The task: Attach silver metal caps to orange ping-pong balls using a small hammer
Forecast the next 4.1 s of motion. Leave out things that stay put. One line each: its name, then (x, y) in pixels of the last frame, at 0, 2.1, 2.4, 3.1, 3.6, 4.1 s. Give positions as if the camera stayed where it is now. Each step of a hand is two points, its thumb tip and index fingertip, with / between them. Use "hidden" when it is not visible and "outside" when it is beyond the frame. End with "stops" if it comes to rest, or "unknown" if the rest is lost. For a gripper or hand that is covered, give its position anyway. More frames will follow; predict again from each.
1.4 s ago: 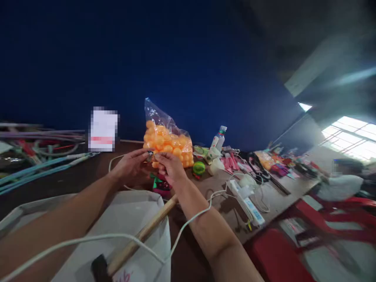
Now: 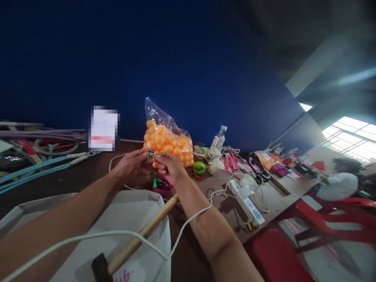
small wooden-handled hammer: (140, 238) (140, 238) (140, 238) (146, 226) (154, 156) (156, 154)
round silver metal cap: (151, 154) (151, 155) (150, 154) (136, 146) (138, 148) (139, 146)
right hand: (153, 156)/(158, 158) (152, 154)/(157, 158) (154, 154)/(157, 158) (141, 244)/(138, 238) (156, 159)/(155, 168) (159, 159)/(157, 161)

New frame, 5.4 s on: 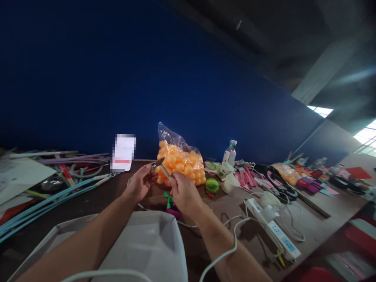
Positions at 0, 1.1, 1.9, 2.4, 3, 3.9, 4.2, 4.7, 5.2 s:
small wooden-handled hammer: (167, 174) (166, 175) (153, 226) (148, 258) (147, 261) (161, 250) stops
right hand: (171, 180)/(169, 184) (170, 180)/(169, 186) (152, 233)/(154, 228) outside/(139, 272) outside/(135, 277) (177, 188)/(176, 193) (177, 196)/(175, 199) (175, 202)/(174, 203) (177, 200)/(175, 201)

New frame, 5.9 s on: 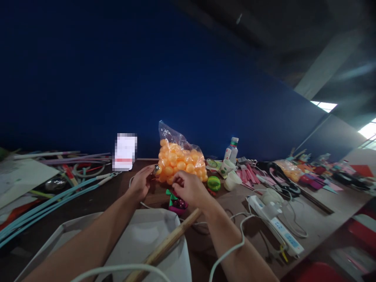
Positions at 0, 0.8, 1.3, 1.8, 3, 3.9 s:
round silver metal cap: (157, 168) (153, 167) (157, 168) (158, 169) (163, 173) (163, 173)
left hand: (154, 164)/(156, 164) (149, 163)/(153, 163) (153, 164)/(156, 164) (154, 165)/(157, 165) (160, 168)/(164, 170) (161, 169)/(165, 171)
right hand: (175, 185)/(171, 184) (166, 177)/(167, 176) (168, 174)/(169, 173) (168, 172)/(168, 173) (167, 174)/(168, 174) (167, 174)/(169, 176)

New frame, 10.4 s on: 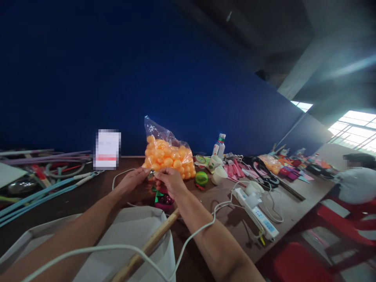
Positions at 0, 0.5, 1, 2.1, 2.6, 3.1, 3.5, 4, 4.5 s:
small wooden-handled hammer: (147, 249) (147, 249) (147, 249) (139, 208) (158, 167) stops
round silver metal cap: (152, 173) (151, 172) (150, 171) (140, 164) stops
right hand: (151, 171)/(157, 174) (151, 171)/(158, 172) (151, 170)/(158, 171) (153, 209)/(154, 207) (165, 172)/(168, 180) stops

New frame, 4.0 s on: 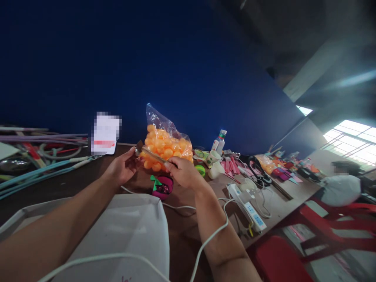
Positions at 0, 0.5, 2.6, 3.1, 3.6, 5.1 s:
small wooden-handled hammer: (157, 157) (158, 157) (158, 159) (158, 157) (156, 162) (151, 232)
round silver metal cap: (137, 152) (138, 152) (135, 151) (137, 150) (138, 149) (146, 153)
right hand: (164, 163)/(168, 170) (165, 162)/(168, 169) (164, 164)/(166, 168) (164, 164)/(165, 168) (163, 168)/(164, 170) (164, 187)/(162, 187)

